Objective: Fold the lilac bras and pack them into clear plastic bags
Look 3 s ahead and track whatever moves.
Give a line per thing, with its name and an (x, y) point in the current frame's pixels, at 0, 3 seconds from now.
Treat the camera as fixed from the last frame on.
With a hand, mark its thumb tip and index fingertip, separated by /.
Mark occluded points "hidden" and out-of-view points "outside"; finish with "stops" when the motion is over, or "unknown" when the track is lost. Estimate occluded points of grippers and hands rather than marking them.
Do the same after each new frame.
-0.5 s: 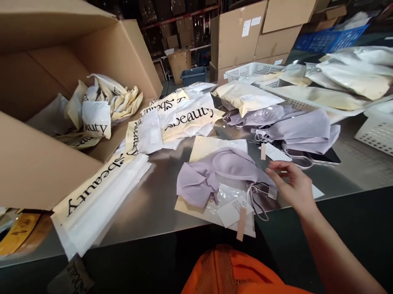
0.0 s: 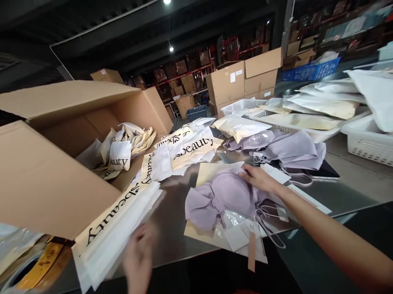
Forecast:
lilac bra: (226, 196) (192, 200)

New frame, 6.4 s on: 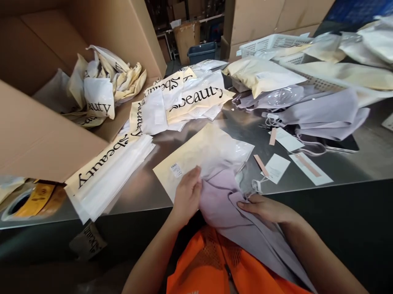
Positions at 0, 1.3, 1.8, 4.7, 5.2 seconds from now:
lilac bra: (236, 211) (228, 168) (230, 164) hidden hidden
clear and cream plastic bag with barcode label: (200, 159) (226, 154) (221, 151) hidden hidden
left hand: (199, 178)/(202, 168) (213, 169)/(209, 155) (212, 166)/(209, 151) unknown
right hand: (239, 202)/(246, 211) (211, 160)/(209, 160) (267, 201)/(255, 194) (313, 107)/(313, 101) (250, 158)/(248, 155)

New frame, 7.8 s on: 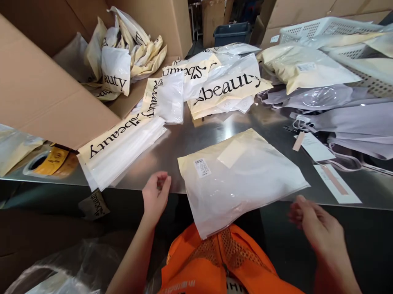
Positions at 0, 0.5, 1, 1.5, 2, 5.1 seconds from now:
clear and cream plastic bag with barcode label: (239, 180) (233, 181) (236, 180) (232, 175) (228, 180) hidden
left hand: (168, 177)/(166, 175) (178, 152)/(178, 161) (177, 151)/(177, 159) (235, 202)/(227, 198) (241, 206)/(234, 207) (124, 192)/(122, 199)
right hand: (292, 195)/(291, 205) (267, 198)/(262, 210) (261, 199)/(259, 205) (261, 198)/(260, 209) (273, 207)/(261, 212) (308, 202)/(303, 198)

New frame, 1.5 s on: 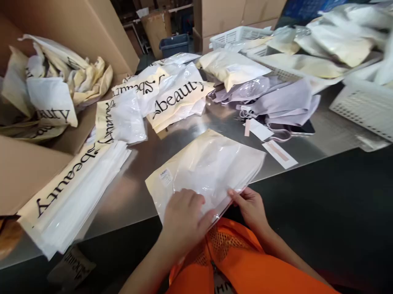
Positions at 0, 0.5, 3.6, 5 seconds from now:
lilac bra: hidden hidden (198, 168) (197, 149)
left hand: (207, 205)/(201, 203) (217, 205)/(212, 207) (92, 241)/(92, 249) (125, 166)/(104, 173)
right hand: (229, 191)/(233, 200) (239, 197)/(234, 203) (262, 181)/(258, 179) (306, 93)/(296, 90)

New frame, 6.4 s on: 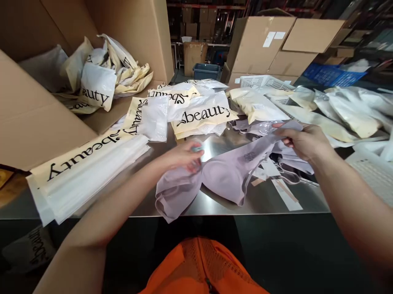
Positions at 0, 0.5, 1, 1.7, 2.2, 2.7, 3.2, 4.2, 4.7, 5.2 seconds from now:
lilac bra: (209, 173) (199, 181) (203, 178) (200, 178) (203, 176) (224, 187) (225, 185) (229, 195) (226, 196) (234, 196)
clear plastic bag with beauty logo: (86, 170) (86, 170) (86, 170) (86, 170) (86, 170) (87, 169) (90, 167) (174, 179) (175, 180) (174, 183)
left hand: (201, 150)/(198, 145) (161, 155)/(161, 154) (197, 189)/(199, 178) (196, 190)/(192, 176) (183, 196)/(180, 177) (124, 151)/(120, 150) (123, 149)/(118, 147) (207, 191)/(205, 195) (209, 192)/(207, 198) (208, 194)/(207, 197)
right hand: (275, 132)/(274, 127) (233, 166)/(229, 150) (238, 171)/(233, 166) (231, 241)/(226, 237) (200, 165)/(197, 165) (224, 177)/(218, 174) (224, 178)/(219, 174) (213, 211)/(218, 215) (215, 213)/(220, 222) (229, 205)/(234, 215)

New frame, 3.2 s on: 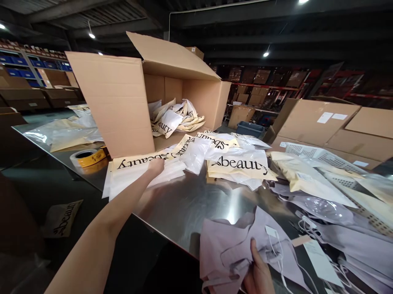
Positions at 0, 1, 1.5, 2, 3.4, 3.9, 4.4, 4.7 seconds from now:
lilac bra: (247, 249) (250, 262) (246, 262) (257, 270) (248, 280) (242, 259) (237, 241) (243, 236)
clear plastic bag with beauty logo: (145, 170) (196, 211) (196, 213) (194, 215) (212, 204) (237, 227) (241, 223) (244, 220)
left hand: (167, 167)/(164, 164) (223, 245)/(220, 248) (225, 248)/(222, 254) (224, 249)/(223, 252) (190, 234)/(208, 218) (189, 256)/(221, 253) (205, 251)/(228, 227) (207, 239)/(228, 213)
right hand: (248, 237)/(242, 233) (226, 272)/(231, 284) (228, 275)/(232, 293) (248, 277)/outside outside unknown

